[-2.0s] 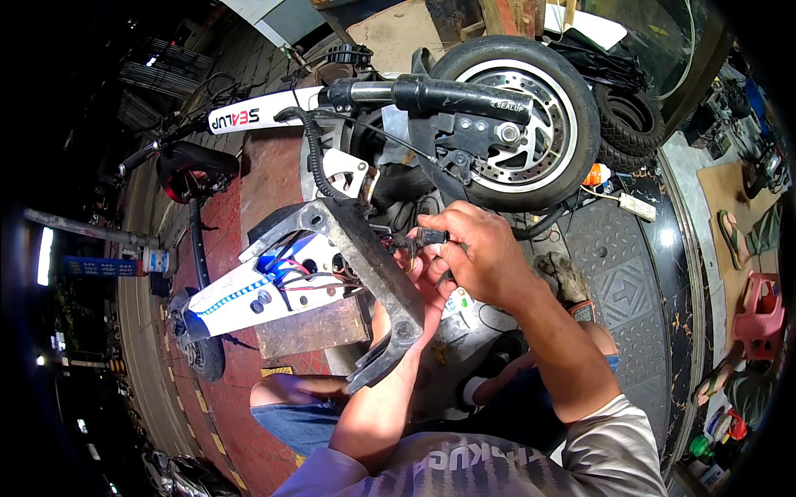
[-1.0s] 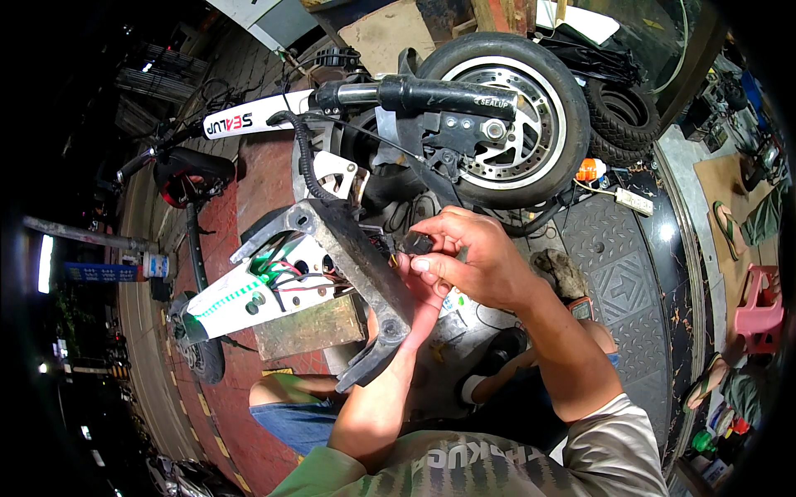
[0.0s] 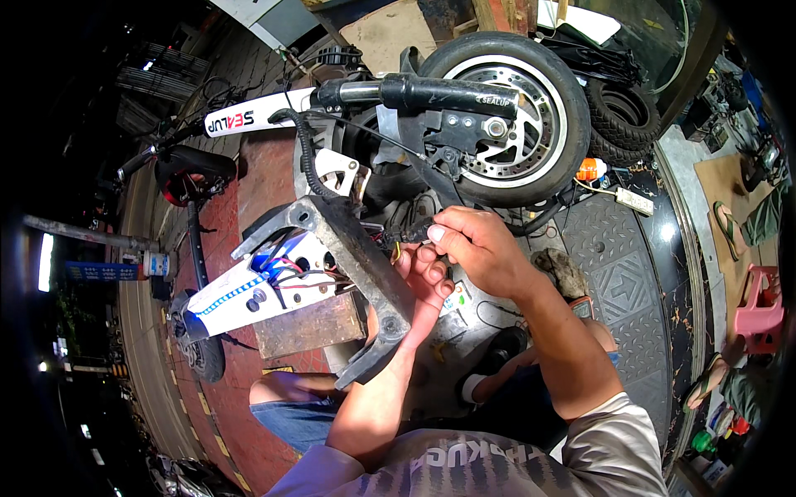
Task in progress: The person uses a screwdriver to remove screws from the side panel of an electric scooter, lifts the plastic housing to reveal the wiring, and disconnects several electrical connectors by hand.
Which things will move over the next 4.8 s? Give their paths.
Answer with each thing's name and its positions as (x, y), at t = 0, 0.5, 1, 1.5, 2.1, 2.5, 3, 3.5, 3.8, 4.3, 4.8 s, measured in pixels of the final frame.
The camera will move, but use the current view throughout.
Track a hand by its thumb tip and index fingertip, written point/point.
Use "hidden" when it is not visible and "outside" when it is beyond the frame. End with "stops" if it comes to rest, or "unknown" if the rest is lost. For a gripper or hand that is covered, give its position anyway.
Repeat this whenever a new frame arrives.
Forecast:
black taped wire connector bundle: (417, 231) (411, 234) (410, 245) (413, 247) (416, 248) (418, 246) (409, 242) (400, 245) (416, 246) stops
left hand: (399, 255)/(411, 248) (397, 248)/(410, 237) (406, 255)/(404, 237) (411, 258)/(403, 238) (405, 249)/(414, 226) (401, 248)/(410, 227) (390, 247)/(405, 227) (386, 247)/(404, 222) (395, 243)/(412, 224) stops
right hand: (436, 237)/(430, 237) (432, 244)/(423, 226) (434, 261)/(432, 241) (428, 264)/(432, 238) (429, 263)/(434, 234) (431, 259)/(428, 235) (426, 245)/(417, 234) (421, 255)/(425, 251) (440, 236)/(433, 233) (453, 240)/(451, 185) (440, 297)/(413, 242)

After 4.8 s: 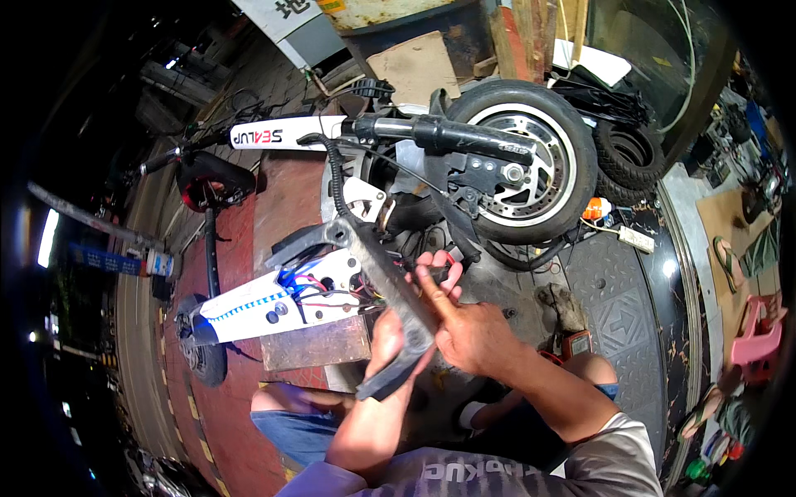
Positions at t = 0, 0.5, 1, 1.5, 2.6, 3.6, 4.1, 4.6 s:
left hand: (407, 288)/(431, 260) (414, 287)/(431, 270) (412, 287)/(431, 274) (408, 286)/(433, 271) (406, 285)/(427, 264) (414, 282)/(438, 268) (412, 279)/(437, 273) (408, 283)/(433, 292)
right hand: (451, 326)/(430, 274) (463, 312)/(477, 311) (458, 309)/(473, 307) (451, 308)/(462, 300) (433, 283)/(421, 282) (437, 275)/(417, 277) (447, 259)/(420, 283) (441, 265)/(433, 294)

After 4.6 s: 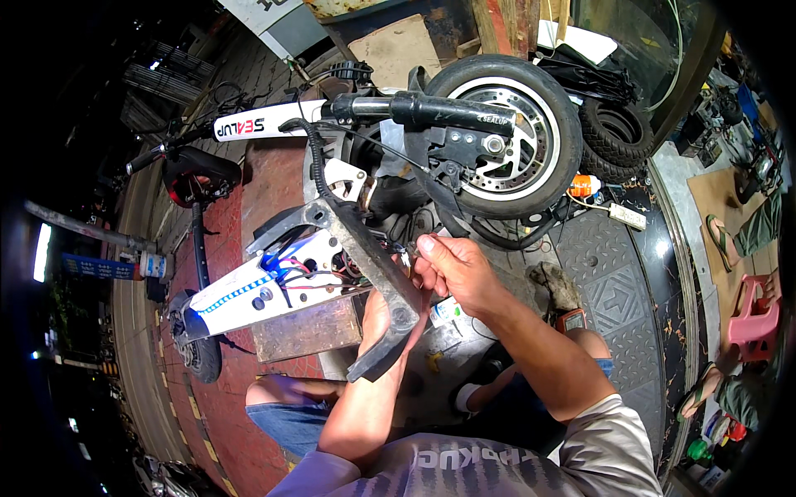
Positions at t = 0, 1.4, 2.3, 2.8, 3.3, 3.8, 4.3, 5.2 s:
dark grey plastic housing: (372, 261) (373, 266) (375, 265) (392, 238) (402, 240) (417, 238) (403, 259) (385, 265)
left hand: (393, 260)/(418, 268) (388, 263)/(411, 254) (391, 272)/(417, 253) (393, 260)/(418, 257) (421, 241)/(436, 246) (418, 252)/(434, 243) (417, 263)/(433, 255) (396, 269)/(400, 261)
right hand: (425, 240)/(419, 271) (420, 262)/(416, 244) (418, 306)/(402, 265) (383, 302)/(381, 277) (420, 282)/(412, 269) (440, 251)/(426, 243) (426, 263)/(410, 275) (420, 270)/(405, 245)

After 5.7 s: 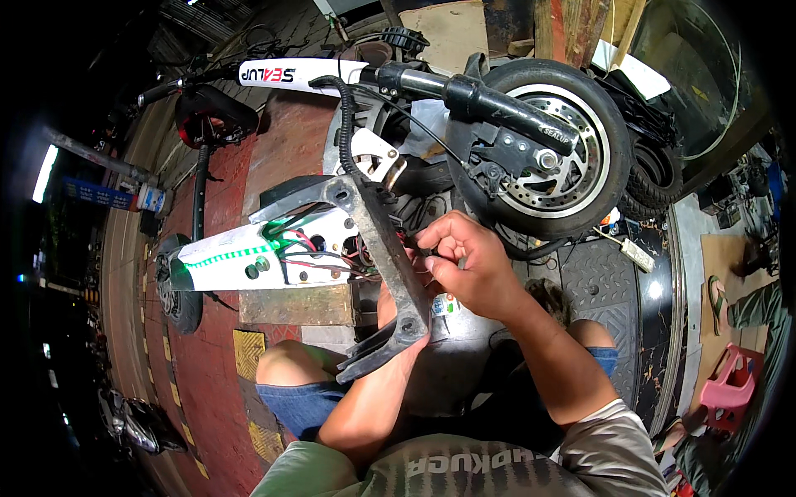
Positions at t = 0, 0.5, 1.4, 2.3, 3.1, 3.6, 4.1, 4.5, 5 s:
black taped wire connector bundle: (425, 252) (429, 242) (433, 249) stops
left hand: (407, 249)/(416, 252) (393, 257)/(429, 260) (434, 260)/(425, 250) (434, 254)/(429, 254) (427, 255)/(420, 255) (431, 252)/(434, 229) (427, 252)/(429, 230) (432, 255)/(427, 240) (428, 252)/(425, 237)
right hand: (438, 260)/(433, 243) (446, 230)/(445, 218) (447, 263)/(435, 239) (459, 265)/(443, 234) (462, 272)/(451, 239) (458, 268)/(451, 239) (453, 269)/(449, 245) (455, 268)/(452, 253) (455, 265)/(453, 244)

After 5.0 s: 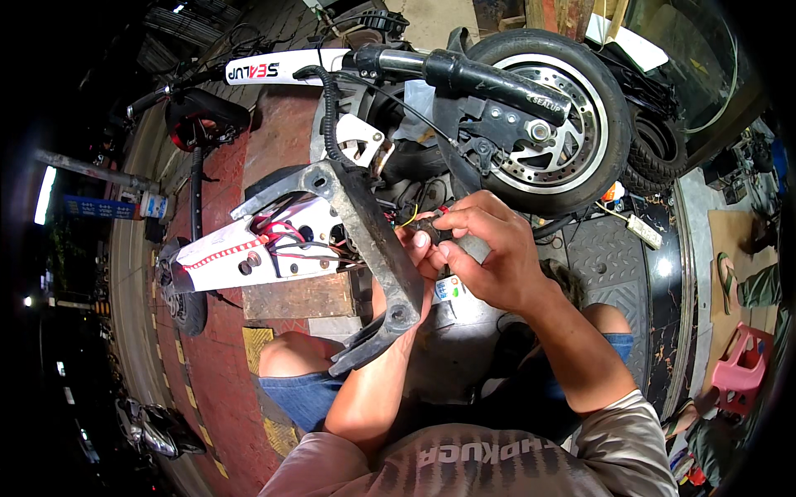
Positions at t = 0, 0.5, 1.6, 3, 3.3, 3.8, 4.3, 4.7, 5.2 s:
strip of black electrical tape: hidden hidden hidden hidden hidden (443, 257) (464, 304) (456, 288) (522, 240)
right hand: (452, 247)/(448, 226) (447, 251)/(450, 238) (453, 253)/(460, 245) (464, 218)/(454, 261) (444, 239)/(442, 259) (448, 272)/(466, 275) (483, 344)/(503, 344) (478, 323)/(488, 321) (588, 243)/(591, 254)

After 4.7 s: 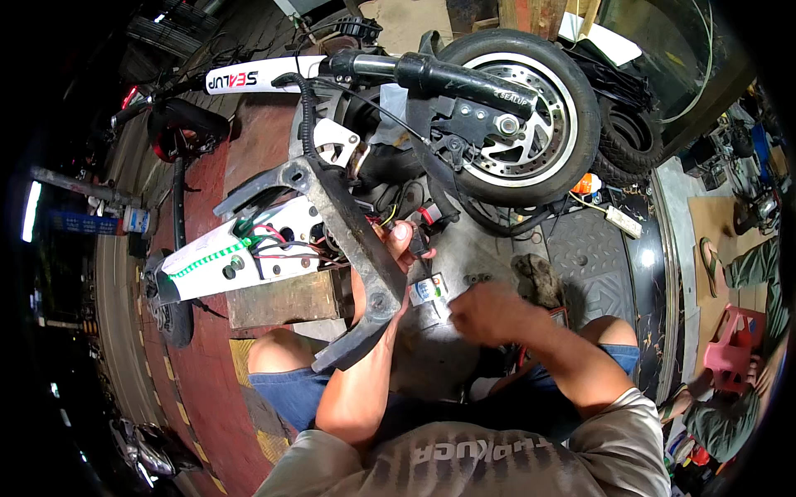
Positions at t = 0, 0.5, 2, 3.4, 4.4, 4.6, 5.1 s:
black taped wire connector bundle: (417, 241) (419, 240) (415, 241) (412, 223) (412, 230) stops
strip of black electrical tape: (435, 286) (495, 231) (420, 215) (438, 243) (424, 290) (432, 283) (448, 250)
left hand: (402, 226)/(390, 225) (407, 224)/(406, 228) (403, 226)/(404, 220) (417, 232)/(411, 205) (423, 239)/(410, 216) (417, 244)/(412, 216) (418, 248)/(402, 221)
right hand: (459, 319)/(469, 316) (560, 229)/(564, 240) (426, 177)/(414, 210) (458, 260)/(481, 274) (445, 352)/(470, 341) (453, 338)/(474, 327) (457, 270)/(456, 250)

